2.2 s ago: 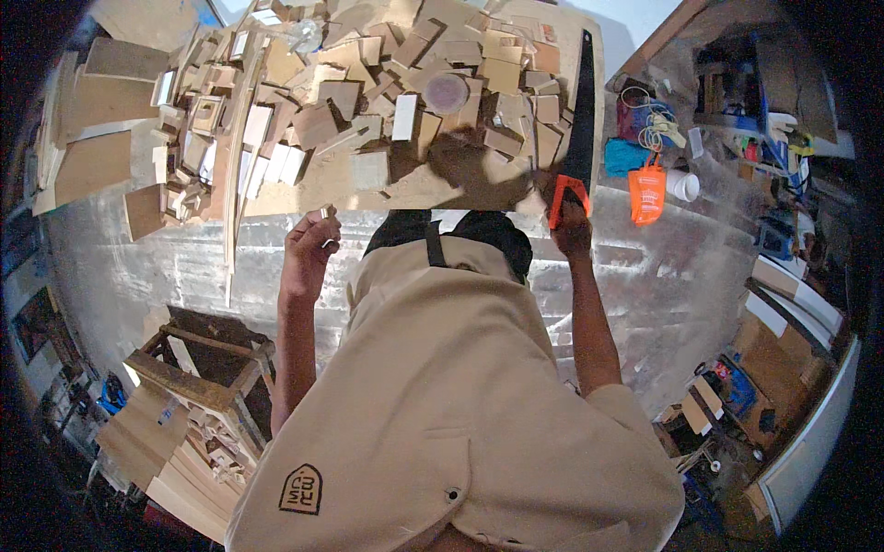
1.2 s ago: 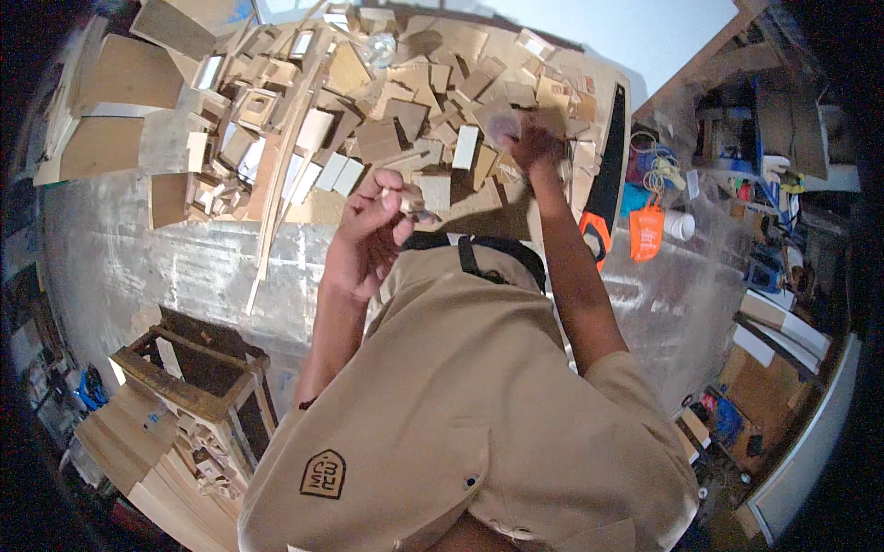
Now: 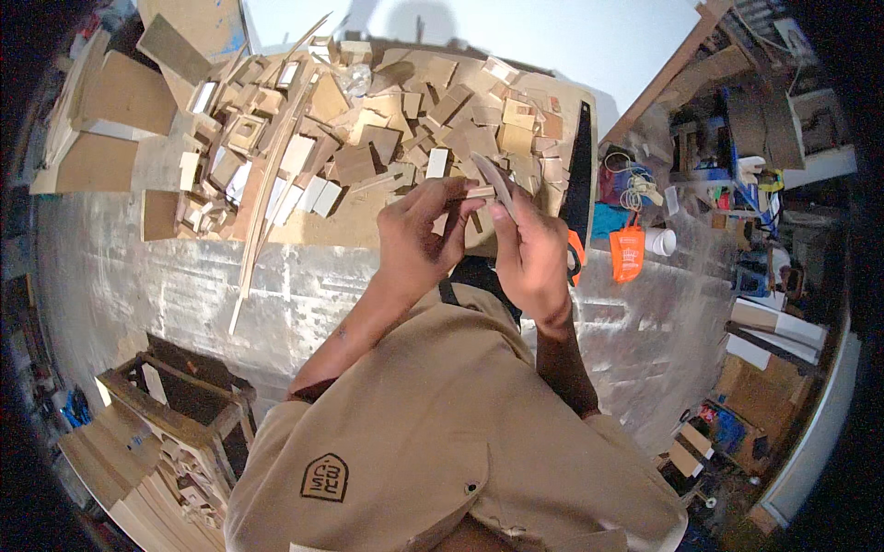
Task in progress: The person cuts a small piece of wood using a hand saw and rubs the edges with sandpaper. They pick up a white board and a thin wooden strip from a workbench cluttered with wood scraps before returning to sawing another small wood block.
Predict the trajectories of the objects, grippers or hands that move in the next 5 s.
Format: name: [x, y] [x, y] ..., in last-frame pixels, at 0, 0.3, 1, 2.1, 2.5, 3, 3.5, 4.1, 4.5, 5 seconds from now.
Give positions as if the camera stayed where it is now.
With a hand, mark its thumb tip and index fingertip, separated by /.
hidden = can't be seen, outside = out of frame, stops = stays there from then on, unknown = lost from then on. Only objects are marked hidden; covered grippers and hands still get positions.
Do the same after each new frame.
round sandpaper disc: [495, 185] [508, 186] [461, 176] [422, 136] [466, 170] [438, 135] [458, 114] [461, 109] [482, 108] [471, 123]
small plywood piece: [478, 193] [490, 191] [445, 159] [427, 163] [382, 153] [440, 163] [444, 154] [445, 155] [439, 155] [456, 174]
left hand: [474, 205]/[472, 190] [477, 214]/[481, 193] [438, 172]/[431, 156] [417, 185]/[415, 173] [380, 165]/[372, 163] [427, 171]/[415, 163] [445, 158]/[437, 149] [451, 157]/[444, 147] [429, 151]/[436, 162] [463, 187]/[455, 172]
right hand: [500, 209]/[494, 175] [509, 214]/[510, 167] [471, 206]/[466, 158] [462, 205]/[438, 135] [483, 206]/[477, 150] [464, 182]/[442, 121] [484, 172]/[465, 111] [489, 165]/[472, 105] [511, 151]/[488, 104] [489, 150]/[476, 122]

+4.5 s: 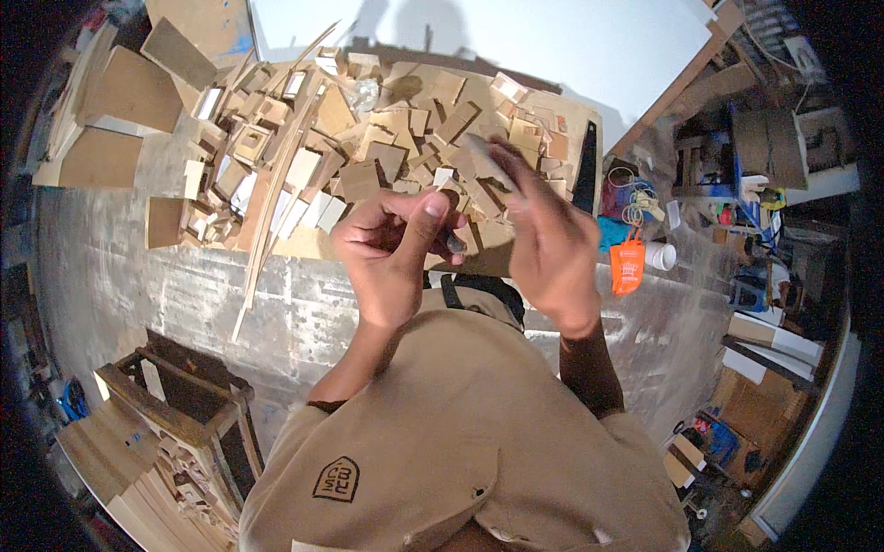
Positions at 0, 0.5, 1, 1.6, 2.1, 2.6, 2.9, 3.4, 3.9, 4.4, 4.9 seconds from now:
round sandpaper disc: [490, 164] [478, 183] [476, 207] [486, 197] [484, 194] [511, 212] [465, 204] [457, 193] [428, 196] [415, 174] [453, 166]
small plywood piece: [445, 201] [461, 220] [459, 228] [484, 225] [482, 221] [452, 211] [454, 217] [435, 195] [404, 191] [419, 207] [444, 186]
left hand: [435, 198]/[442, 208] [468, 234]/[461, 218] [458, 236]/[449, 219] [467, 234]/[464, 212] [463, 227]/[462, 208] [444, 220]/[436, 207] [443, 223]/[434, 211] [443, 204]/[442, 194] [389, 182]/[400, 188] [407, 204]/[413, 200] [436, 190]/[427, 181]
right hand: [516, 198]/[496, 151] [494, 202]/[483, 172] [509, 259]/[489, 194] [499, 248]/[498, 188] [496, 243]/[490, 182] [516, 258]/[512, 196] [486, 249]/[472, 191] [476, 233]/[462, 175] [472, 244]/[444, 194] [461, 228]/[428, 164] [470, 217]/[458, 161]

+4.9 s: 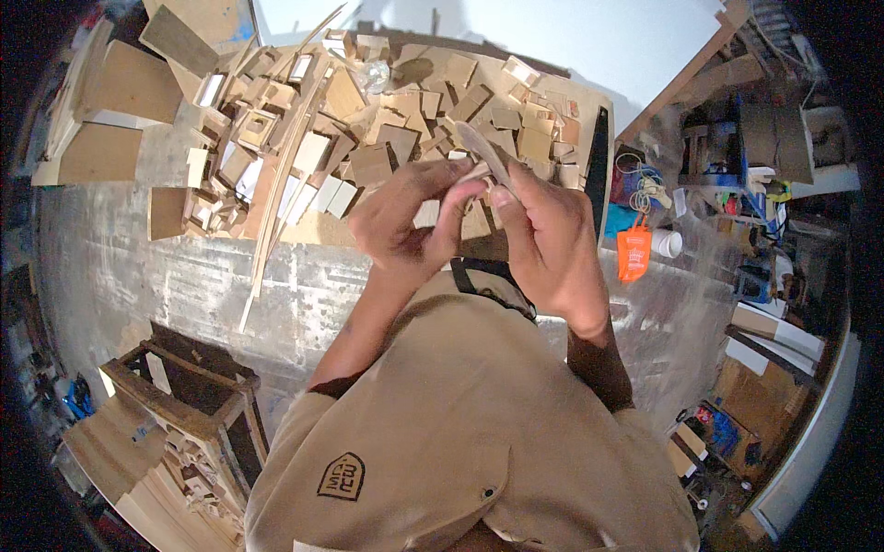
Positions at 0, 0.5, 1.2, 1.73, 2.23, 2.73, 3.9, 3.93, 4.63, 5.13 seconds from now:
round sandpaper disc: [483, 153] [499, 174] [501, 162] [530, 183] [461, 163] [491, 187] [489, 199] [493, 199] [565, 194] [590, 197]
small plywood piece: [472, 174] [471, 162] [480, 174] [417, 190] [450, 198] [472, 192] [469, 215] [472, 219] [551, 205] [565, 206]
left hand: [464, 177]/[455, 168] [470, 172]/[465, 160] [465, 174]/[461, 164] [434, 193]/[404, 171] [452, 202]/[444, 190] [472, 197]/[465, 186] [481, 217]/[485, 201] [485, 221]/[489, 203] [544, 233]/[551, 206] [567, 216]/[567, 189]
right hand: [500, 207]/[489, 148] [510, 200]/[505, 181] [510, 196]/[501, 177] [548, 216]/[545, 192] [492, 227]/[475, 150] [511, 225]/[499, 171] [515, 233]/[497, 183] [516, 237]/[502, 183] [571, 223]/[569, 182] [589, 221]/[602, 172]

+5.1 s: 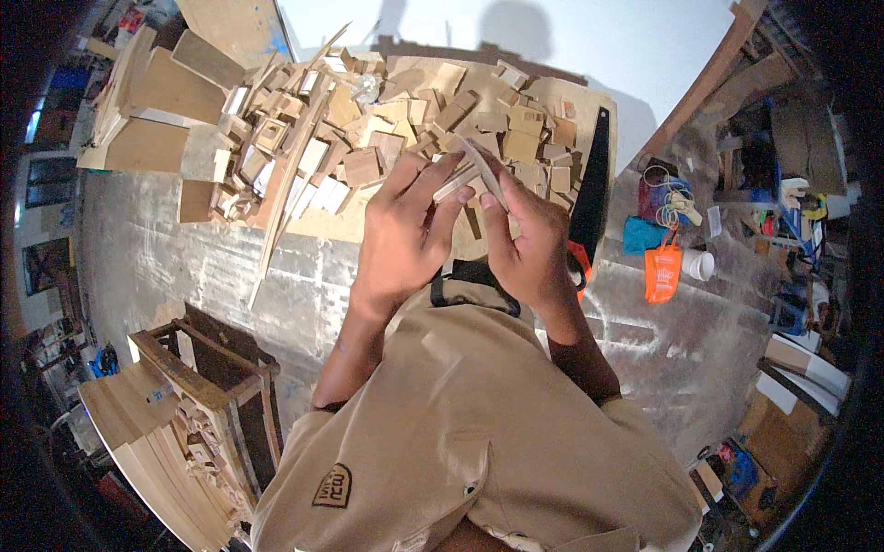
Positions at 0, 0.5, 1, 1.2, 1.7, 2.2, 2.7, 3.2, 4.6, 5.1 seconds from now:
round sandpaper disc: [482, 170] [429, 159] [332, 134] [317, 137] [318, 125] [325, 168] [295, 137] [329, 137] [348, 172] [321, 171]
small plywood piece: [457, 182] [411, 177] [327, 153] [313, 146] [316, 140] [287, 133] [292, 146] [323, 147] [304, 181] [274, 191]
left hand: [459, 191]/[459, 164] [407, 191]/[414, 166] [319, 173]/[318, 138] [303, 165]/[299, 129] [316, 151]/[319, 133] [286, 137]/[288, 120] [292, 162]/[290, 136] [318, 158]/[319, 136] [307, 173]/[322, 171] [266, 207]/[278, 161]
right hand: [491, 198]/[487, 142] [443, 192]/[431, 133] [342, 164]/[333, 122] [324, 163]/[316, 122] [329, 162]/[319, 119] [330, 165]/[318, 137] [313, 169]/[295, 114] [337, 168]/[330, 129] [380, 224]/[336, 153] [350, 200]/[323, 150]

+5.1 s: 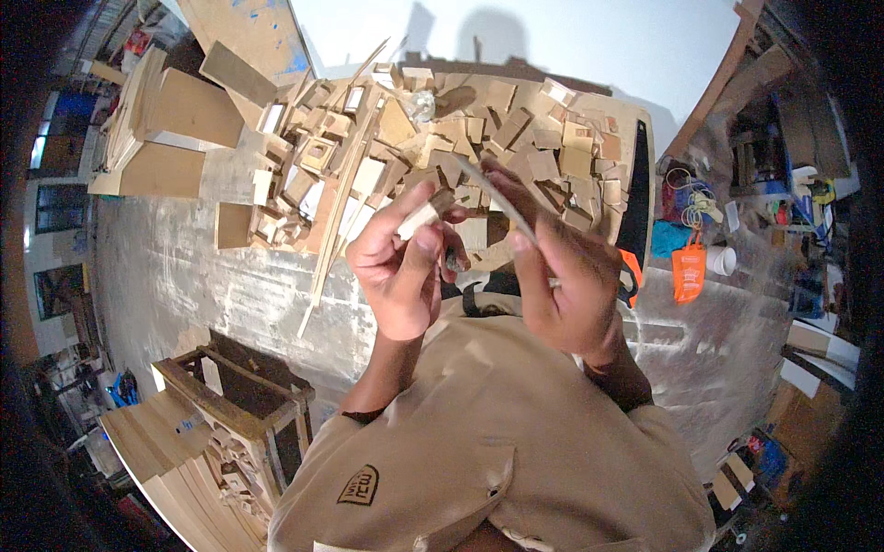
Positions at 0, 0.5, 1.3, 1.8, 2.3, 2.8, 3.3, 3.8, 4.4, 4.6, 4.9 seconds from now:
round sandpaper disc: [495, 196] [442, 192] [483, 161] [480, 159] [471, 157] [446, 167] [468, 157] [496, 191] [491, 159] [493, 153] [490, 166]
small plywood piece: [425, 215] [419, 230] [476, 194] [467, 185] [454, 187] [435, 177] [460, 179] [472, 184] [481, 171] [476, 151] [471, 156]
left hand: [423, 233]/[421, 180] [432, 241]/[405, 206] [469, 204]/[468, 178] [467, 188]/[447, 166] [460, 190]/[440, 171] [444, 191]/[428, 176] [466, 187]/[458, 168] [470, 190]/[463, 176] [467, 185]/[472, 159] [461, 171]/[469, 144] [465, 180]/[472, 157]
right hand: [525, 228]/[501, 175] [492, 236]/[454, 173] [496, 203]/[485, 144] [487, 204]/[484, 133] [490, 200]/[482, 140] [480, 211]/[450, 149] [490, 208]/[475, 141] [500, 211]/[495, 161] [496, 189]/[489, 136] [497, 185]/[491, 152] [496, 192]/[493, 168]

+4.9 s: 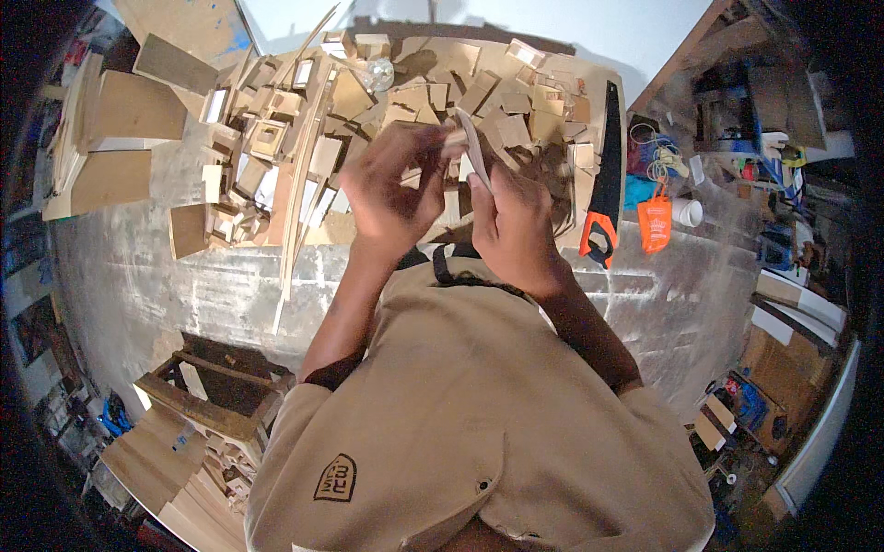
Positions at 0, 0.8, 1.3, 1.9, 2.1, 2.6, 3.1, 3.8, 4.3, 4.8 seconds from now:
round sandpaper disc: [474, 149] [473, 143] [503, 171] [502, 171] [524, 178] [513, 233] [508, 217] [538, 178] [456, 171] [456, 171]
small plywood piece: [453, 141] [457, 148] [429, 166] [401, 155] [385, 179] [438, 230] [479, 208] [347, 212] [377, 215] [374, 213]
left hand: [447, 167]/[456, 142] [436, 156]/[442, 131] [429, 166]/[421, 145] [391, 172]/[392, 153] [358, 184]/[383, 166] [396, 216]/[461, 230] [475, 207]/[476, 220] [349, 217]/[348, 204] [377, 237]/[364, 224] [328, 228]/[315, 220]
right hand: [482, 178]/[479, 153] [478, 188]/[468, 164] [506, 197]/[497, 130] [517, 205]/[497, 152] [528, 197]/[517, 154] [528, 235]/[497, 178] [525, 224]/[498, 165] [541, 189]/[553, 177] [397, 219]/[390, 193] [376, 219]/[378, 197]

